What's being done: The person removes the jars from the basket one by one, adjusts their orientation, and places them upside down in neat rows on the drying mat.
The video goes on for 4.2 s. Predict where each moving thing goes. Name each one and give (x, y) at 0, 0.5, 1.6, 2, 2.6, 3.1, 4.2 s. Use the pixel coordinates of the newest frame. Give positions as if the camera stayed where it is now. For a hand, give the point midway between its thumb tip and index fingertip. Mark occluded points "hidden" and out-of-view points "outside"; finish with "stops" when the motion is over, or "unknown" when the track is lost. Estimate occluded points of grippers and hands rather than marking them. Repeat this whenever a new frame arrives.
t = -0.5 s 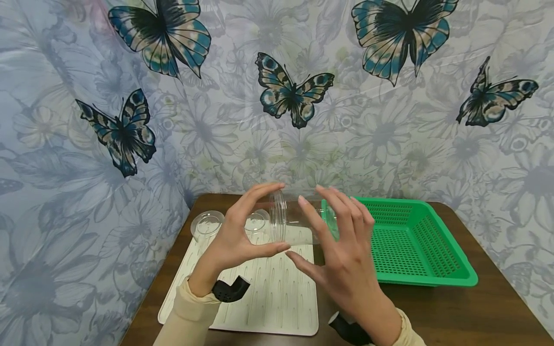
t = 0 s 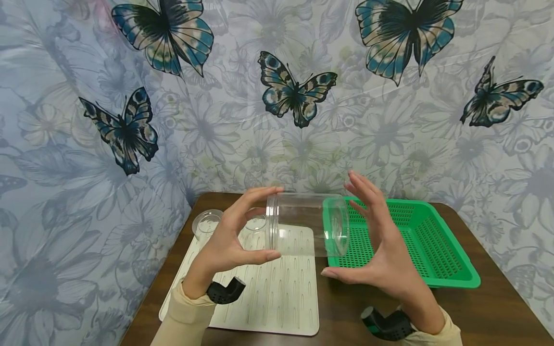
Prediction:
clear plastic jar: (308, 225) (308, 229) (323, 220) (325, 218) (324, 218) (317, 218) (297, 233)
left hand: (277, 221) (276, 224) (233, 241) (222, 264) (210, 287) stops
right hand: (337, 224) (331, 225) (347, 220) (351, 218) (349, 217) (327, 214) (290, 224)

